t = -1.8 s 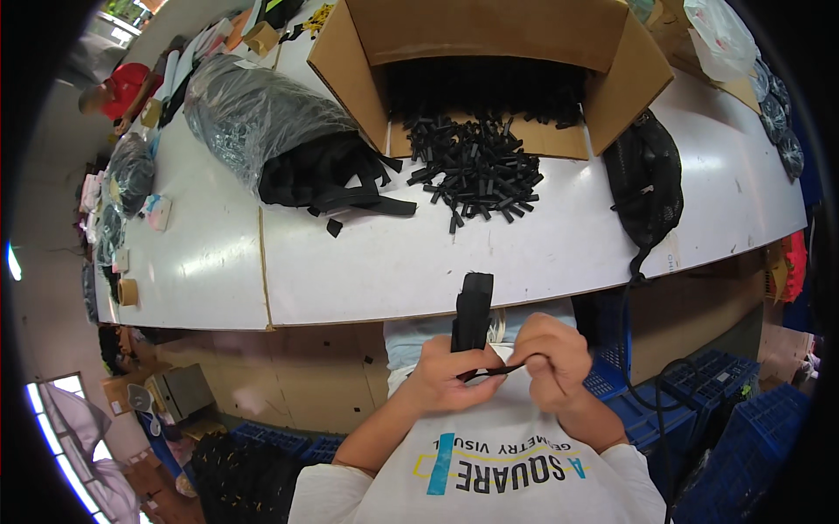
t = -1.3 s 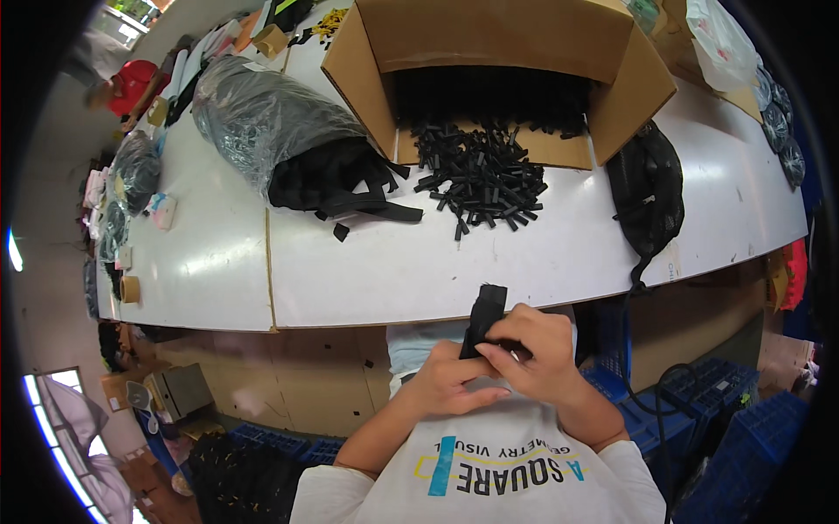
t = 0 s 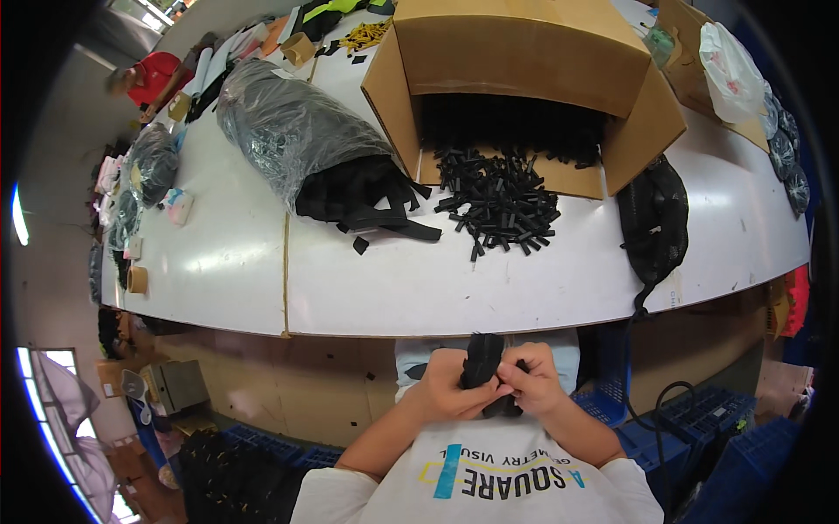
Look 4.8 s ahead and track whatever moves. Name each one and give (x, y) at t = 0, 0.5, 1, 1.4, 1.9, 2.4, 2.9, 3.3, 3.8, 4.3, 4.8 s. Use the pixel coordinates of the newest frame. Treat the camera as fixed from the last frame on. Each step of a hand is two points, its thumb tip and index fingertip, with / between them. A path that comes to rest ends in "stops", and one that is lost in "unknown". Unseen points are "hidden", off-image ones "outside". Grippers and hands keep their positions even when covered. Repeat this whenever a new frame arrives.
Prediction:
bundle of black zipper tapes: (481, 362) (448, 330) (426, 323) (431, 319) (459, 315) (465, 323) (468, 324) (446, 318) (446, 321) (454, 328) (434, 338)
bunch of black zippers with sliders: (520, 369) (534, 322) (553, 251) (577, 242) (549, 351) (549, 367) (546, 379) (548, 372) (502, 375) (513, 372) (533, 401)
black zipper slider with pull tab: hidden hidden hidden (563, 227) (510, 341) (501, 338) (512, 331) (517, 331) (510, 326) (494, 332) (479, 355)
left hand: (507, 390)/(490, 387) (488, 358)/(487, 353) (469, 353)/(462, 354) (472, 348)/(452, 360) (491, 347)/(499, 333) (490, 357)/(496, 349) (496, 358)/(500, 345) (488, 351)/(489, 335) (490, 349)/(491, 333) (491, 364)/(492, 356) (484, 377)/(484, 367)
right hand: (500, 368)/(504, 384) (511, 314)/(522, 308) (542, 237)/(549, 225) (564, 232)/(571, 231) (510, 348)/(522, 341) (511, 356)/(516, 348) (516, 355)/(513, 347) (516, 355)/(515, 339) (507, 346)/(500, 333) (498, 353)/(498, 354) (500, 384)/(502, 375)

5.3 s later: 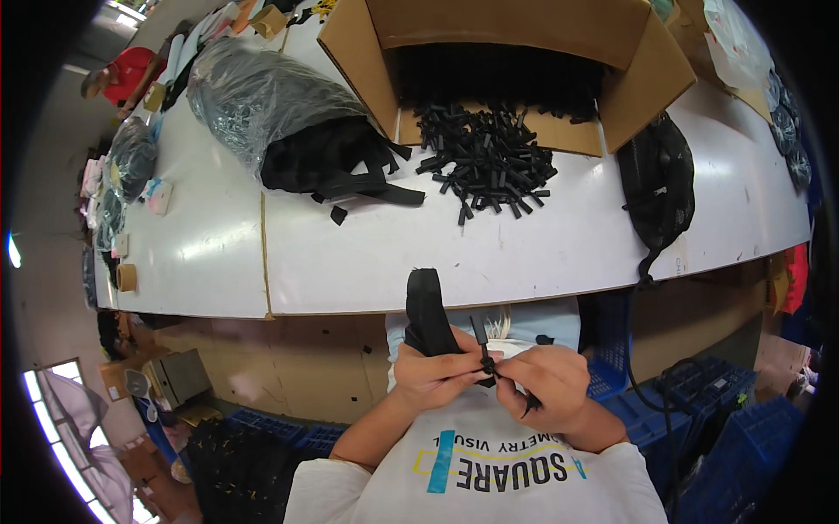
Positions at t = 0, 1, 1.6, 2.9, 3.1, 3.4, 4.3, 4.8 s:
bundle of black zipper tapes: (430, 318) (441, 327) (452, 323) (463, 312) (480, 319) (469, 314) (469, 313) (453, 299)
bunch of black zippers with sliders: (532, 400) (538, 400) (543, 391) (571, 382) (554, 369) (560, 301) (523, 367) (530, 323)
black zipper slider with pull tab: (484, 348) (494, 348) (502, 353) hidden hidden hidden hidden hidden
left hand: (489, 367)/(489, 358) (472, 365)/(489, 362) (487, 371)/(493, 358) (499, 368)/(510, 352) (506, 375)/(517, 360) (503, 376)/(508, 357) (501, 381)/(487, 361) (487, 345)/(479, 330)
right hand: (505, 375)/(504, 367) (498, 375)/(501, 364) (498, 371)/(504, 359) (529, 369)/(534, 360) (532, 359)/(536, 354) (570, 273)/(546, 281) (502, 363)/(513, 366) (501, 310)/(500, 320)

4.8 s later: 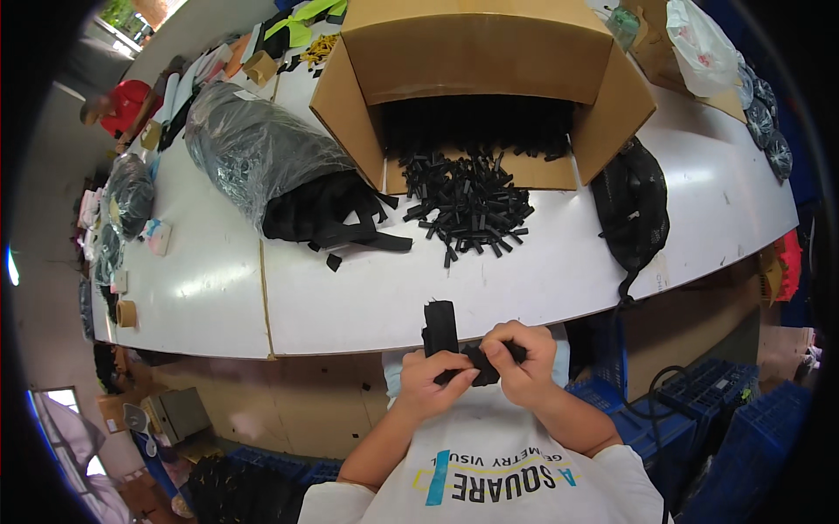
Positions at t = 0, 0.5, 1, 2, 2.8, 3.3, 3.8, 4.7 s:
bundle of black zipper tapes: (442, 335) (409, 333) (393, 329) (437, 338) (434, 338) (401, 337) (398, 351) (416, 379)
bunch of black zippers with sliders: (511, 352) (485, 336) (551, 225) (528, 361) (517, 380) (507, 350) (515, 375) (496, 426)
black zipper slider with pull tab: hidden hidden (482, 193) (476, 326) (487, 326) (465, 321) (474, 336) (485, 370)
left hand: (475, 375)/(467, 362) (450, 347)/(452, 341) (435, 351)/(425, 355) (477, 361)/(482, 349) (473, 357)/(473, 350) (453, 353)/(450, 345) (456, 372)/(454, 366) (457, 391)/(464, 384)
right hand: (483, 343)/(484, 351) (465, 329)/(479, 332) (478, 196)/(486, 188) (493, 359)/(491, 346) (503, 368)/(476, 343) (479, 348)/(474, 329) (466, 373)/(472, 369) (492, 405)/(482, 386)

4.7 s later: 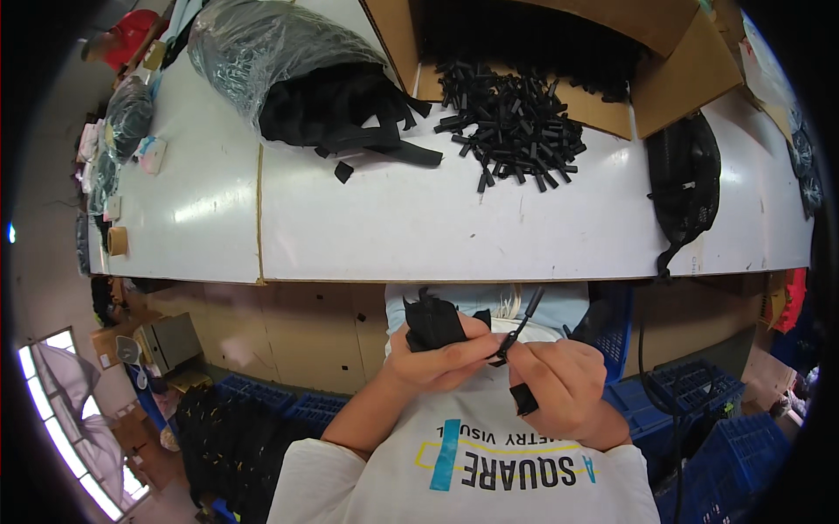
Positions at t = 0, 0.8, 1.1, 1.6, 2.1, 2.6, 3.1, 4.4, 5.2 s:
bundle of black zipper tapes: (434, 325) (457, 310) (472, 315) (474, 317) (470, 318) (462, 322) (467, 319) (477, 302) (487, 301)
bunch of black zippers with sliders: (524, 397) (545, 391) (541, 392) (547, 386) (549, 387) (546, 384) (552, 379) (565, 370) (595, 334)
black zipper slider with pull tab: (520, 325) (510, 338) (517, 338) (516, 336) (518, 334) (512, 340) (516, 324) hidden hidden
left hand: (480, 345)/(494, 339) (494, 360)/(505, 347) (492, 367)/(507, 354) (496, 367)/(510, 353) (495, 368)/(509, 351) (489, 364)/(505, 351) (494, 358)/(509, 345) (514, 364)/(524, 340) (515, 358)/(523, 342)
right hand: (521, 369)/(518, 345) (509, 371)/(519, 359) (499, 376)/(512, 356) (502, 369)/(516, 354) (508, 369)/(520, 354) (507, 366)/(515, 350) (508, 361)/(520, 345) (523, 362)/(530, 353) (612, 311)/(579, 322)

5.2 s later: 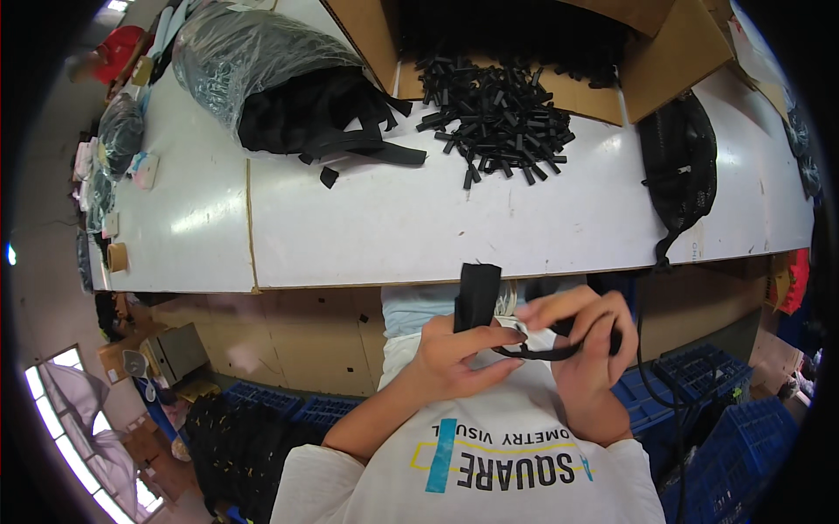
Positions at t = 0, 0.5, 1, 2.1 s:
bundle of black zipper tapes: (476, 301) (485, 308) (416, 287) (410, 300)
bunch of black zippers with sliders: (586, 333) (523, 333) (612, 327) (516, 329)
left hand: (508, 358)/(515, 342) (505, 367)/(515, 347) (440, 315)/(454, 318) (484, 334)/(472, 326)
right hand: (603, 309)/(569, 321) (486, 327)/(499, 309) (685, 352)/(654, 327) (488, 316)/(499, 322)

